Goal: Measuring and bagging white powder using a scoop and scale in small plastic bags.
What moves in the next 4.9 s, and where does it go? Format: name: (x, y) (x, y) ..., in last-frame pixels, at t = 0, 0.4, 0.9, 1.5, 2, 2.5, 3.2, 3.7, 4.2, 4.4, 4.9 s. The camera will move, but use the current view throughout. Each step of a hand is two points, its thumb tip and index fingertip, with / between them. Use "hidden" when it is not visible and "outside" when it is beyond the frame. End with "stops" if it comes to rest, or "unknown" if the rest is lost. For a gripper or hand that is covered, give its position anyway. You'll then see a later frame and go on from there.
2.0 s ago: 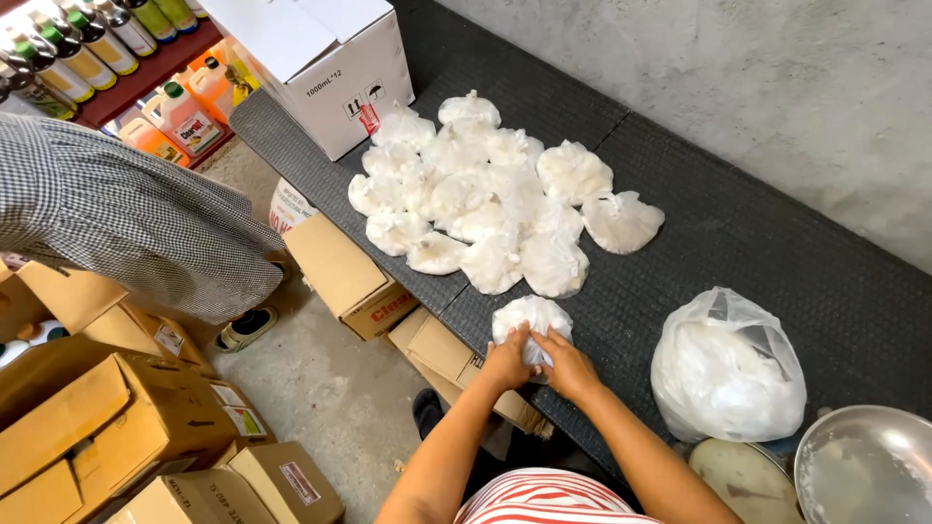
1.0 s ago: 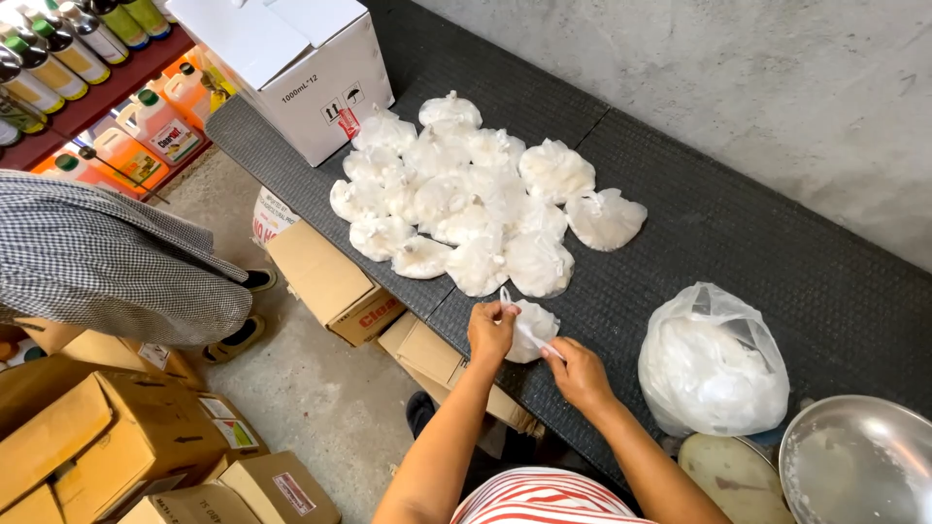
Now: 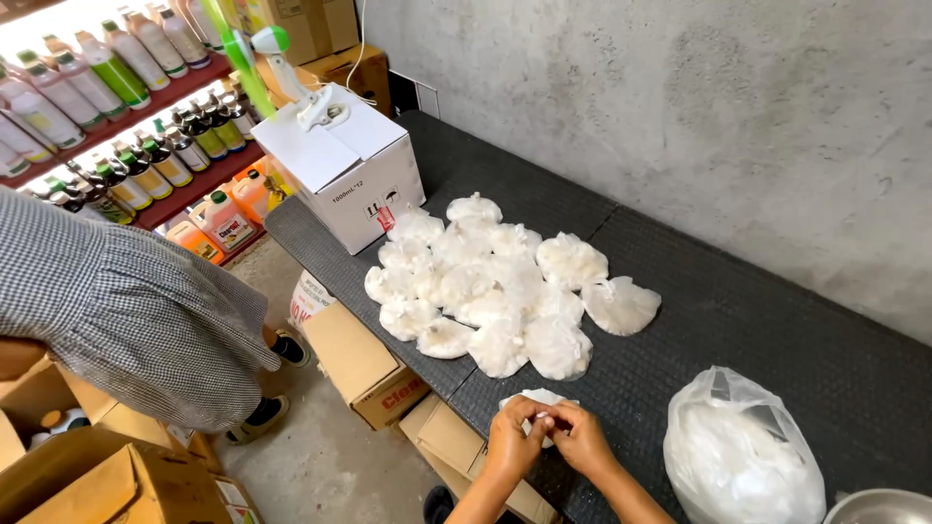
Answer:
small plastic bag of white powder: (540, 410) (547, 418) (546, 412) (559, 400) (566, 405) (561, 413) (560, 412) (549, 411) (551, 418) (555, 418) (545, 434)
left hand: (544, 420)/(549, 409) (537, 419)/(554, 400) (541, 417)/(546, 411) (547, 396)/(542, 396) (550, 400)/(546, 399) (549, 403)/(545, 402) (546, 402)/(546, 402) (542, 405)/(541, 408) (546, 411)/(546, 413) (537, 402)/(536, 403) (539, 459)/(542, 426)
right hand: (544, 421)/(542, 417) (546, 425)/(546, 418) (556, 411)/(554, 409) (551, 403)/(555, 399) (552, 401)/(551, 395) (556, 403)/(562, 402) (559, 418)/(568, 409) (550, 413)/(558, 411) (561, 417)/(567, 416) (563, 426)/(569, 425) (565, 455)/(561, 433)

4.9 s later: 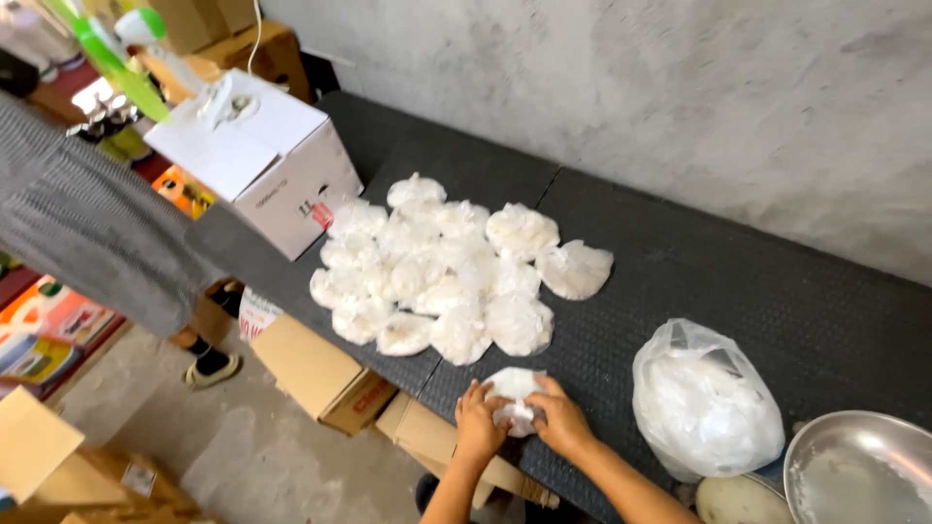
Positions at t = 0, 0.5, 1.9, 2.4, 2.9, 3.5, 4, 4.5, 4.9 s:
small plastic bag of white powder: (514, 399) (567, 370) (578, 306) stops
empty translucent plastic bag: hidden hidden hidden hidden hidden (701, 470) outside outside outside
left hand: (510, 426)/(509, 394) (555, 346)/(555, 336) (569, 401)/(593, 380) (665, 396)/(690, 393) (672, 381)/(683, 378) (634, 431)/(653, 431) outside outside outside
right hand: (533, 419)/(527, 399) (586, 348)/(586, 341) (562, 418)/(597, 389) (618, 435)/(670, 424) (649, 454)/(680, 438) (689, 479)/(692, 453) outside outside outside

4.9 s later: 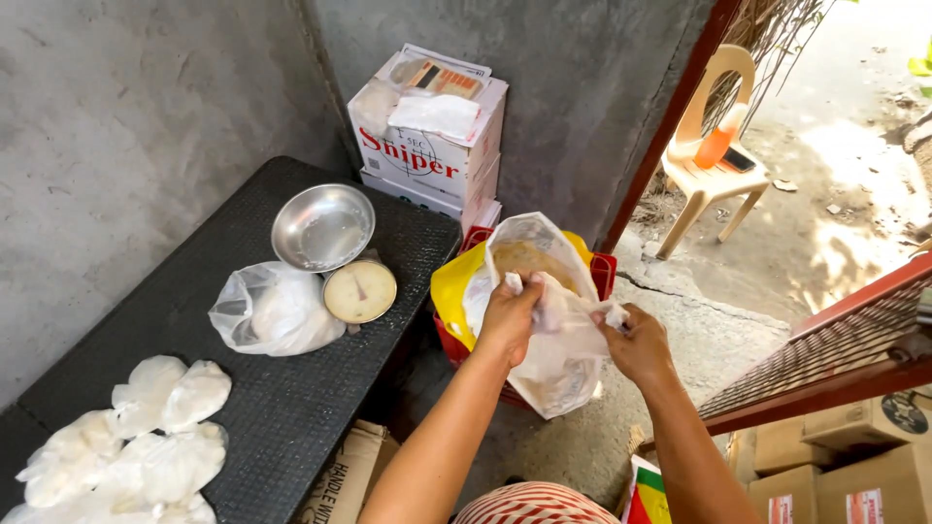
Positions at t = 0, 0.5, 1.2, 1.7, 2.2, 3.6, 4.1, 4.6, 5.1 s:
empty translucent plastic bag: (564, 332) (584, 310) (586, 285) (398, 232) (287, 234) (338, 222) stops
red-orange plastic scoop: (538, 323) (538, 323) (538, 323) (538, 323) (538, 323) (538, 323) (538, 323) (542, 312) (567, 330)
left hand: (541, 284)/(539, 285) (541, 288)/(538, 281) (513, 299)/(529, 283) (336, 261)/(329, 227) (265, 268)/(237, 236) (390, 249)/(350, 213) (518, 293)/(479, 247) (496, 288)/(490, 260) (500, 274)/(504, 251)
right hand: (596, 317)/(602, 321) (615, 316)/(612, 305) (642, 266)/(633, 255) (461, 231)/(464, 217) (355, 224)/(333, 224) (428, 272)/(429, 228) (546, 334)/(549, 316) (535, 350)/(545, 341) (575, 350)/(580, 351)

